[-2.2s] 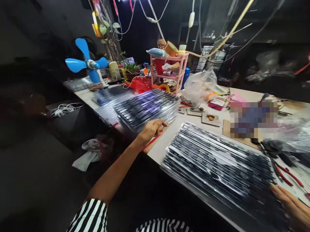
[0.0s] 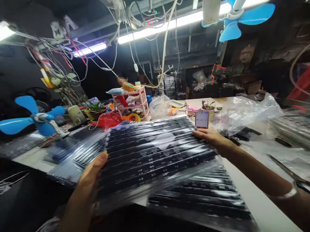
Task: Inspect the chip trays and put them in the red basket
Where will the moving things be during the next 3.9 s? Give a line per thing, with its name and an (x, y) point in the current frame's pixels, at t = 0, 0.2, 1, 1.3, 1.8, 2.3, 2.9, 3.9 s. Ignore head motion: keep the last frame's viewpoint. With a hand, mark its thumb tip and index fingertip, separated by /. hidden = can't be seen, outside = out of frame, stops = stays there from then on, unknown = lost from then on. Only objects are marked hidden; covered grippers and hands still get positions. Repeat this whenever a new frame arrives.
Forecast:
stack of chip trays with white label: (156, 158) (110, 158) (98, 148) stops
clear ribbed plastic tray lid: (201, 192) (201, 192) (201, 192) (215, 206) (242, 229) (233, 231) (209, 201) hidden
clear tray of black chips: (201, 196) (201, 196) (201, 196) (215, 210) outside outside (206, 205) (198, 185)
right hand: (158, 130)/(155, 134) (115, 123)/(117, 130) (226, 194)/(219, 189) (185, 202)/(183, 191) (155, 170)/(148, 162) (208, 208)/(203, 191) (196, 191)/(192, 178) (211, 184)/(204, 174)

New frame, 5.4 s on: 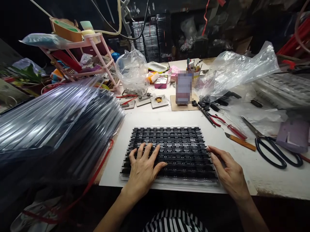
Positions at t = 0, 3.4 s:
clear tray of black chips: (168, 155) (173, 165)
left hand: (130, 159)/(126, 144) (70, 174)/(69, 163)
right hand: (178, 154)/(175, 145) (226, 192)/(218, 174)

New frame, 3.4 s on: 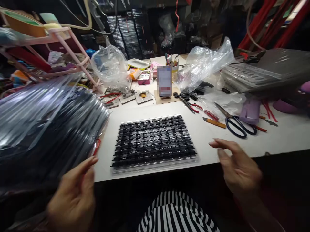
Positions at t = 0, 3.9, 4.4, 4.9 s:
clear tray of black chips: (153, 143) (130, 137) (150, 146) (152, 154)
left hand: (57, 167)/(56, 158) (65, 157)/(81, 143) (79, 152)/(83, 140) (83, 151)/(85, 143)

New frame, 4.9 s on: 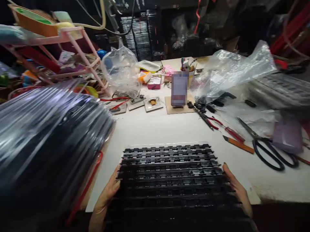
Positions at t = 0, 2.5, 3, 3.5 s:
clear tray of black chips: (170, 186) (166, 159) (170, 185) (168, 182)
left hand: (88, 172)/(90, 159) (81, 181)/(84, 161) unknown

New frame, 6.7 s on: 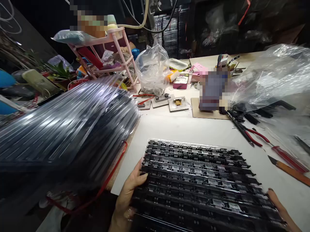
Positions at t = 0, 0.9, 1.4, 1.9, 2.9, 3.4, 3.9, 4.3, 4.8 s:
clear tray of black chips: (199, 186) (202, 202) (206, 203) (210, 202) (198, 177) (197, 175) (200, 179) (198, 182) (193, 185)

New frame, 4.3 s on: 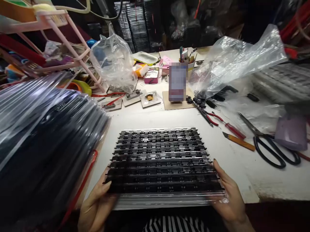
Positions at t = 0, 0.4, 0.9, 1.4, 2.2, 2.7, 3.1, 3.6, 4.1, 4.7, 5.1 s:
clear tray of black chips: (162, 163) (159, 166) (161, 166) (167, 159) (161, 154) (160, 153) (162, 156) (161, 164) (161, 166) (166, 155) (160, 153)
left hand: (74, 181)/(74, 161) (72, 179)/(70, 162) (74, 177)/(73, 160) (82, 177)/(82, 158) (77, 178)/(78, 159) (79, 181)/(78, 160) (78, 180)/(76, 160) (80, 177)/(77, 161) (81, 177)/(77, 160) (83, 179)/(81, 160) (82, 181)/(82, 161)
right hand: (178, 159)/(173, 157) (179, 158)/(172, 157) (183, 158)/(168, 151) (193, 159)/(178, 154) (184, 162)/(179, 153) (183, 163)/(176, 153) (184, 166)/(176, 156) (187, 163)/(176, 155) (186, 164)/(176, 155) (188, 163)/(179, 154) (188, 164)/(181, 155)

